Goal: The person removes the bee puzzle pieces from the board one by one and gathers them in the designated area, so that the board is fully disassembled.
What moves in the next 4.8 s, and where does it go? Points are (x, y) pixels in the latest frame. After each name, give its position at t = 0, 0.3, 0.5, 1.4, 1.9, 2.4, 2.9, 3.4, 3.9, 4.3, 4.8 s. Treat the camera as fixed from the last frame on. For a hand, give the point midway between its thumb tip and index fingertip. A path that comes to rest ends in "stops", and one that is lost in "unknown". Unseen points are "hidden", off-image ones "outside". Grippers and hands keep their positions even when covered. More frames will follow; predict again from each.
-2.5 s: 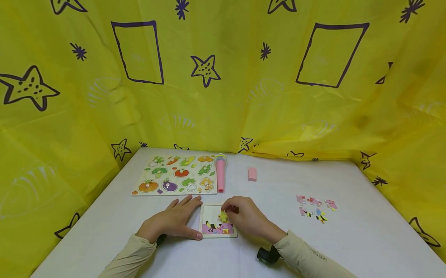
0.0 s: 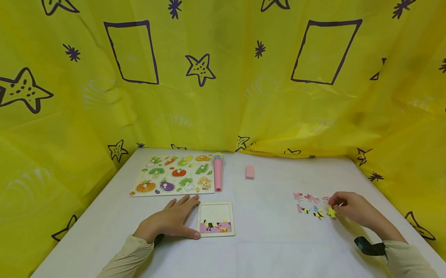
right hand: (335, 207) (335, 208) (335, 208) (337, 212) (336, 212) (336, 213) (321, 205) (276, 200) (231, 213) (211, 223) (208, 227)

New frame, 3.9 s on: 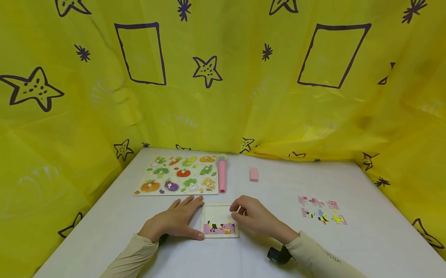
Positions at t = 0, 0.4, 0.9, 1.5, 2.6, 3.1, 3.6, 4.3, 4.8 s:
right hand: (235, 215) (215, 224) (212, 229) stops

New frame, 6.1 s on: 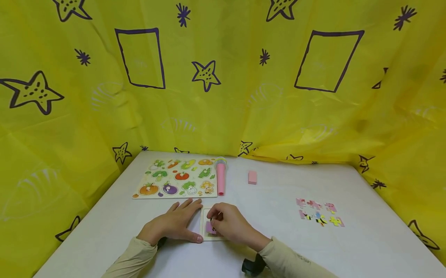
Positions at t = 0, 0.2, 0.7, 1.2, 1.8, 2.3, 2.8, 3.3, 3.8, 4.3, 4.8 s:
pink corner puzzle piece with bee tail: (210, 228) (218, 225) (249, 222) (290, 219) (310, 223) stops
right hand: (213, 222) (221, 220) (251, 218) (292, 214) (313, 219) (312, 222) (311, 222) (311, 222) (310, 223) (302, 219) (270, 216)

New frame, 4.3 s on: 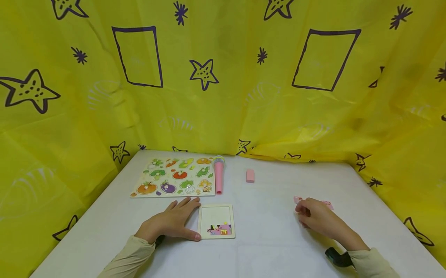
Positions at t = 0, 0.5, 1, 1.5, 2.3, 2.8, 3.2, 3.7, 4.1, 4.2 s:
right hand: (300, 217) (267, 214) (232, 221) (216, 226) (217, 231) (217, 231) (216, 231) (218, 228) (219, 226) (221, 225)

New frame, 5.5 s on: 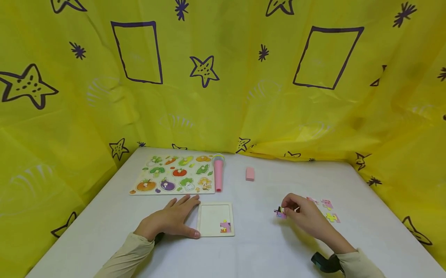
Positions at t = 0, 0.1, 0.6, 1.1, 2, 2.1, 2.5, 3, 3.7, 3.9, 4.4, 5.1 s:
pink edge puzzle piece with bee legs: (281, 213) (288, 212) (314, 216) (320, 223) stops
right hand: (286, 210) (293, 210) (320, 213) (325, 219) (328, 224) (328, 223) (327, 224) (325, 224) (324, 224) (323, 220) (306, 214) (263, 214)

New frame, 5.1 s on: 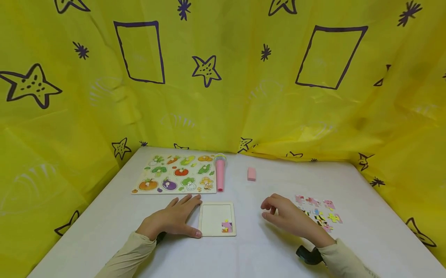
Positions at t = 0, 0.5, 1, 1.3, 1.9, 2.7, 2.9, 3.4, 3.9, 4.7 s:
pink corner puzzle piece with honey pot: (227, 227) (227, 227) (227, 227) (227, 227) (226, 226) (226, 226) (226, 227) (236, 223) (261, 220) (308, 217)
right hand: (264, 214) (239, 218) (226, 224) (226, 226) (227, 229) (226, 226) (227, 225) (239, 219) (263, 214) (310, 212)

